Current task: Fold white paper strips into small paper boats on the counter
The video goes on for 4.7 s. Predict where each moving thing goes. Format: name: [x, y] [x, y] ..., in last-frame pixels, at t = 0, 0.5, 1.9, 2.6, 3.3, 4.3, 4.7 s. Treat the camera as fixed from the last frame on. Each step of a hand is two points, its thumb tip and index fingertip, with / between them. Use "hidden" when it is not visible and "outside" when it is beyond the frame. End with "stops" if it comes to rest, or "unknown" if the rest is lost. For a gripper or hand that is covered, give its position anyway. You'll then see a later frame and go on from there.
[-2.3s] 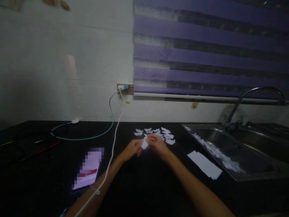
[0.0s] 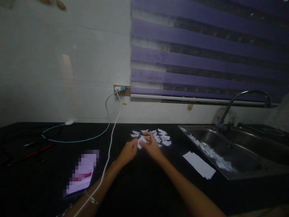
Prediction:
small folded white paper: [141, 142] [141, 141] [139, 144] [138, 144] [140, 149] [141, 150] [140, 145]
right hand: [141, 141]/[143, 136] [142, 140]/[143, 139] [142, 145]/[137, 143] [141, 146]/[136, 143] [139, 146]/[140, 147] [140, 143]/[141, 147] [142, 139]/[142, 142]

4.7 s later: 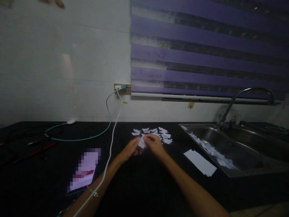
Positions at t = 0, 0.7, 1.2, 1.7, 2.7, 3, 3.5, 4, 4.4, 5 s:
small folded white paper: [141, 143] [139, 147] [145, 145] [139, 138] [140, 137] [141, 138] [141, 139] [141, 141] [141, 140] [143, 139]
left hand: [142, 139]/[144, 145] [141, 140]/[141, 148] [144, 143]/[140, 153] [140, 140]/[139, 148] [140, 138]/[139, 147] [138, 140]/[138, 145] [139, 137]/[138, 151] [141, 138]/[140, 148] [141, 138]/[141, 140] [141, 138]/[142, 136]
right hand: [143, 137]/[143, 140] [142, 143]/[142, 142] [144, 138]/[145, 134] [143, 141]/[138, 139] [143, 144]/[138, 138] [143, 143]/[137, 140] [144, 138]/[143, 134] [142, 139]/[144, 143] [143, 138]/[144, 144] [145, 138]/[144, 137]

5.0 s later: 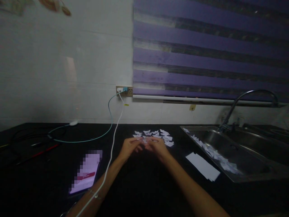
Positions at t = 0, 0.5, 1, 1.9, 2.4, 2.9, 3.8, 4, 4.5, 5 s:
small folded white paper: [144, 142] [143, 140] [144, 140] [143, 139] [141, 138] [140, 138] [141, 141] [141, 141] [143, 141] [135, 135]
left hand: [143, 140]/[143, 139] [142, 140]/[142, 139] [143, 140]/[143, 139] [141, 139]/[140, 136] [143, 140]/[142, 141] [142, 138]/[141, 139] [142, 139]/[142, 144] [143, 141]/[142, 143] [144, 146]/[145, 145] [141, 137]/[140, 144]
right hand: [146, 140]/[146, 139] [146, 139]/[145, 138] [146, 137]/[145, 138] [146, 140]/[148, 137] [145, 140]/[147, 138] [147, 138]/[149, 137] [145, 145]/[144, 145] [146, 145]/[143, 146] [146, 144]/[147, 147] [146, 140]/[146, 140]

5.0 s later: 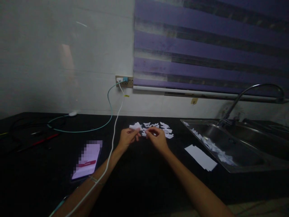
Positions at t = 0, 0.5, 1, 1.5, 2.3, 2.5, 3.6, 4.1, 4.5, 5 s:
small folded white paper: [135, 127] [138, 128] [139, 127] [139, 127] [140, 129] [139, 129] [138, 131] [143, 136] [142, 137] [143, 141]
left hand: [141, 128]/[140, 135] [144, 129]/[141, 135] [142, 129]/[141, 137] [143, 130]/[141, 132] [144, 130]/[141, 134] [144, 131]/[141, 134] [139, 125]/[140, 131] [143, 133]/[145, 138] [142, 134]/[143, 140] [144, 139]/[145, 142]
right hand: [146, 131]/[146, 131] [147, 131]/[145, 131] [144, 132]/[142, 133] [143, 132]/[144, 132] [146, 130]/[147, 130] [146, 131]/[144, 130] [145, 130]/[144, 131] [144, 134]/[145, 134] [144, 137]/[145, 136] [145, 139]/[145, 140]

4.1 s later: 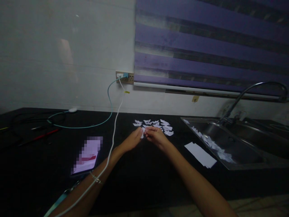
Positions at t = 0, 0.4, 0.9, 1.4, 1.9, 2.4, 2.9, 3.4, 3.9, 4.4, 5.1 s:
left hand: [143, 130]/[145, 134] [143, 131]/[143, 137] [144, 135]/[145, 139] [142, 130]/[141, 135] [143, 132]/[142, 137] [144, 135]/[144, 140] [144, 136]/[147, 136] [142, 134]/[145, 133] [142, 131]/[143, 130] [144, 128]/[145, 136] [142, 130]/[139, 139]

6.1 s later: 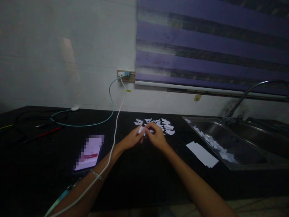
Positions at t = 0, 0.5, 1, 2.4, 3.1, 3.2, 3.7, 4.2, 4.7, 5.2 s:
small folded white paper: [142, 130] [143, 132] [144, 128] [144, 129] [144, 128] [144, 129] [143, 129] [146, 135] [144, 138] [142, 137]
left hand: [145, 129]/[145, 135] [144, 129]/[143, 135] [143, 126]/[143, 133] [143, 129]/[144, 128] [143, 127]/[142, 127] [143, 126]/[143, 131] [144, 130]/[142, 139] [146, 133]/[145, 143] [145, 132]/[147, 141] [145, 135]/[145, 138]
right hand: [145, 129]/[144, 130] [142, 130]/[144, 128] [145, 129]/[144, 127] [146, 128]/[146, 126] [145, 129]/[148, 124] [145, 130]/[148, 126] [145, 130]/[147, 127] [147, 135]/[146, 133] [145, 137]/[144, 135] [144, 136]/[143, 139]

